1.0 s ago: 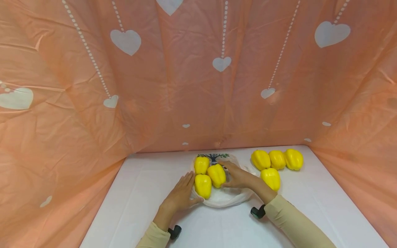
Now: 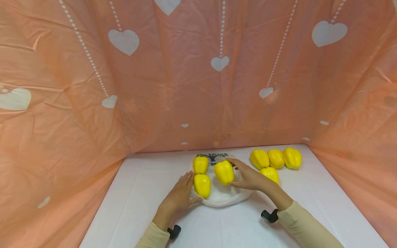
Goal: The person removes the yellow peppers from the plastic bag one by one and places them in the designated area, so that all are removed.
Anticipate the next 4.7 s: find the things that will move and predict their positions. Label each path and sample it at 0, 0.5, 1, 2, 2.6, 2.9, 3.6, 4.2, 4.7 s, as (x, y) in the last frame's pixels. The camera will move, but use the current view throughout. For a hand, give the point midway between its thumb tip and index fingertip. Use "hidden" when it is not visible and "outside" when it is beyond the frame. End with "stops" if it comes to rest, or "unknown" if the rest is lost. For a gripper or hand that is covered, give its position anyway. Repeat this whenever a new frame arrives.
yellow bell pepper: (224, 173) (233, 172) (245, 170) (264, 167) (279, 165) (286, 168) (289, 175) stops
right hand: (225, 172) (234, 171) (247, 170) (267, 168) (280, 167) (287, 168) (290, 176) stops

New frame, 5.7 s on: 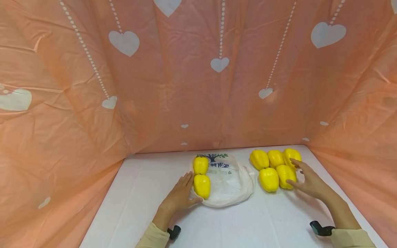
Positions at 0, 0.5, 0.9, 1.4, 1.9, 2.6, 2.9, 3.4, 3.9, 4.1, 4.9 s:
yellow bell pepper: (202, 187) (202, 187) (202, 187) (202, 187) (202, 187) (202, 187) (202, 187) (202, 186) (202, 185) (204, 185) (217, 181)
right hand: (286, 172) (274, 169) (260, 171) (242, 175) (228, 180) (212, 185) (208, 186) (203, 187) (202, 186) (204, 186) (218, 181)

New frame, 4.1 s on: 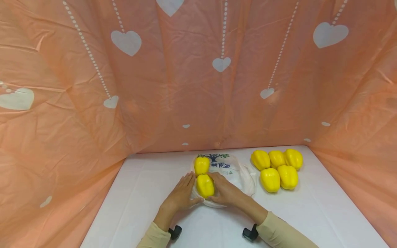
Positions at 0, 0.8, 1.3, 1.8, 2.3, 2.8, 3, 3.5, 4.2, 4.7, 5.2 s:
yellow bell pepper: (205, 185) (219, 182) (231, 178) (245, 174) (257, 170) (272, 167) (278, 166) (295, 165) (308, 169) (307, 175) (306, 177)
right hand: (205, 186) (219, 182) (232, 178) (246, 174) (259, 172) (273, 169) (279, 168) (296, 167) (309, 171) (308, 176) (306, 178)

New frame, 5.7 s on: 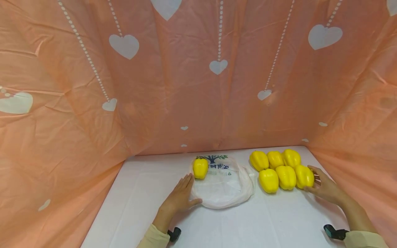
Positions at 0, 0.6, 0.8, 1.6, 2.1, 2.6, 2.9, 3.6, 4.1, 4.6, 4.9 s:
right hand: (304, 178) (302, 172) (297, 169) (265, 164) (244, 165) (225, 170) (216, 170) (202, 169) stops

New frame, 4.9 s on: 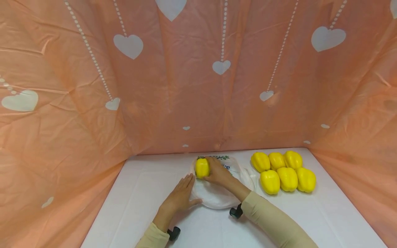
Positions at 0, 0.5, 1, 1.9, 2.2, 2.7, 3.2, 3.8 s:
yellow bell pepper: (202, 168) (210, 167) (220, 167) (240, 174) (247, 178) (259, 187) (269, 198) hidden
right hand: (202, 168) (211, 167) (220, 168) (241, 174) (249, 178) (261, 187) (270, 198) unknown

